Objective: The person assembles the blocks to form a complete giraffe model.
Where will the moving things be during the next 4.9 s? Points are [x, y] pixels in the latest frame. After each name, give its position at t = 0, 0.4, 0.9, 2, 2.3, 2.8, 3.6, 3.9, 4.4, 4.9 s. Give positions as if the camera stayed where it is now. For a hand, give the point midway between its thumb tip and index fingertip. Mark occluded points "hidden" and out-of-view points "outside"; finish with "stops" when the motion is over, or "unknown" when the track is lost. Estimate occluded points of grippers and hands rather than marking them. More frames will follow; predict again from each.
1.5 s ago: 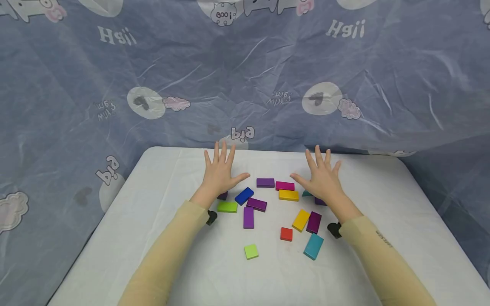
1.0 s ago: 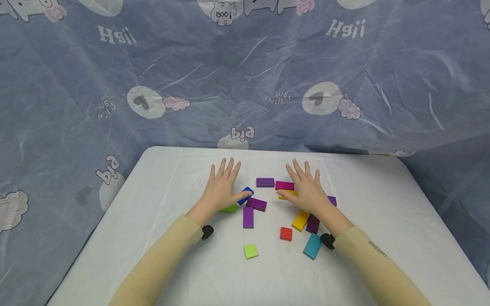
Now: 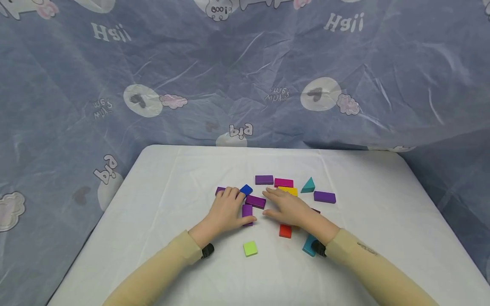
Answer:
purple rectangular block: [247, 213] [248, 213] [248, 212] [258, 215] stops
yellow rectangular block: [289, 191] [289, 191] [289, 191] [289, 191] [289, 191] [289, 191] [289, 191] [287, 191] [286, 192] [283, 207]
left hand: [255, 208] [254, 212] [252, 218] [259, 217] [259, 216] [260, 212] stops
right hand: [268, 203] [266, 203] [267, 203] [270, 202] [270, 203] [266, 210] [281, 194] [296, 192] [298, 195] [293, 209]

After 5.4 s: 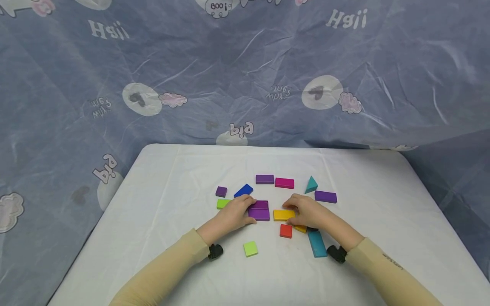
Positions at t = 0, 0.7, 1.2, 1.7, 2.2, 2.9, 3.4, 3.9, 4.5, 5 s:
pink rectangular block: [284, 183] [284, 183] [284, 183] [284, 183] [284, 183] [284, 183] [284, 183] [285, 183] [284, 189] [283, 201]
right hand: [290, 216] [289, 216] [289, 216] [289, 216] [289, 216] [289, 216] [289, 216] [292, 185] [292, 190] [292, 202]

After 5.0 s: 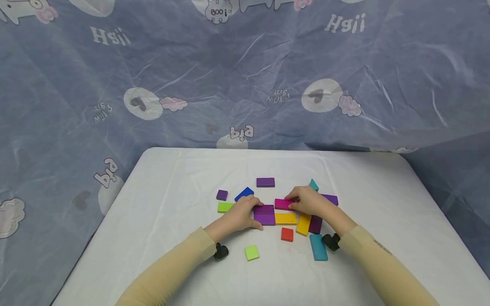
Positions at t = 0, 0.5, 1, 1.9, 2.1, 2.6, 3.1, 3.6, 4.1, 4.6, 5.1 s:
blue rectangular block: [244, 194] [244, 194] [244, 194] [244, 194] [244, 194] [246, 195] [245, 193] [246, 191] [245, 219] [241, 231] [249, 238]
right hand: [292, 204] [287, 215] stops

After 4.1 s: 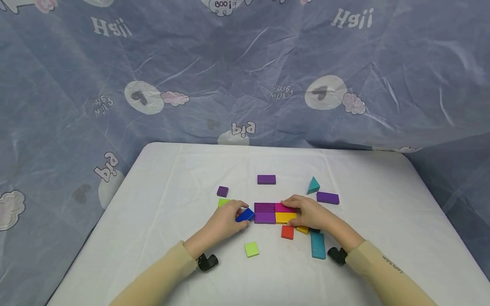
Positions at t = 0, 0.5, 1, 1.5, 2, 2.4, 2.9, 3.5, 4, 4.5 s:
blue rectangular block: [245, 216] [241, 228] [249, 235] [256, 236] [259, 235] stops
lime green square block: [252, 249] [252, 249] [254, 252] [259, 258] [267, 261] stops
left hand: [254, 215] [250, 228] [255, 236] [262, 239] [266, 240] [267, 241] [268, 240] [244, 198] [231, 189] [231, 188]

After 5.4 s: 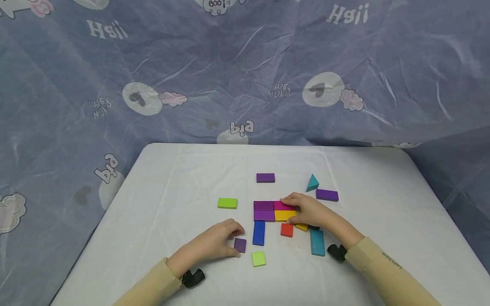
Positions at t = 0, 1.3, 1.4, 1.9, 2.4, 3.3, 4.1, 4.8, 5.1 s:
small purple square block: [240, 245] [259, 253] stops
left hand: [247, 245] [264, 257] [263, 256] [262, 253] [270, 247] [269, 247] [264, 208] [268, 210] [269, 210]

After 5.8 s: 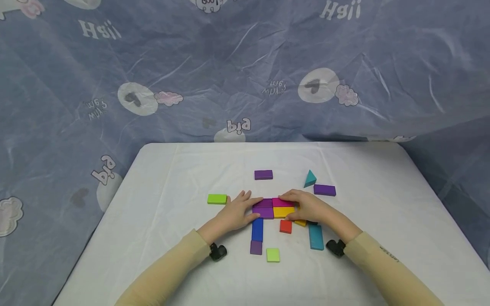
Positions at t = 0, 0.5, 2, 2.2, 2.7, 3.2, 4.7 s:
yellow rectangular block: [300, 223] [300, 223] [298, 233] [295, 233] [294, 230] [293, 230] [293, 223]
right hand: [287, 209] [291, 204] [302, 238] [300, 237] [301, 231] [299, 229] [281, 254]

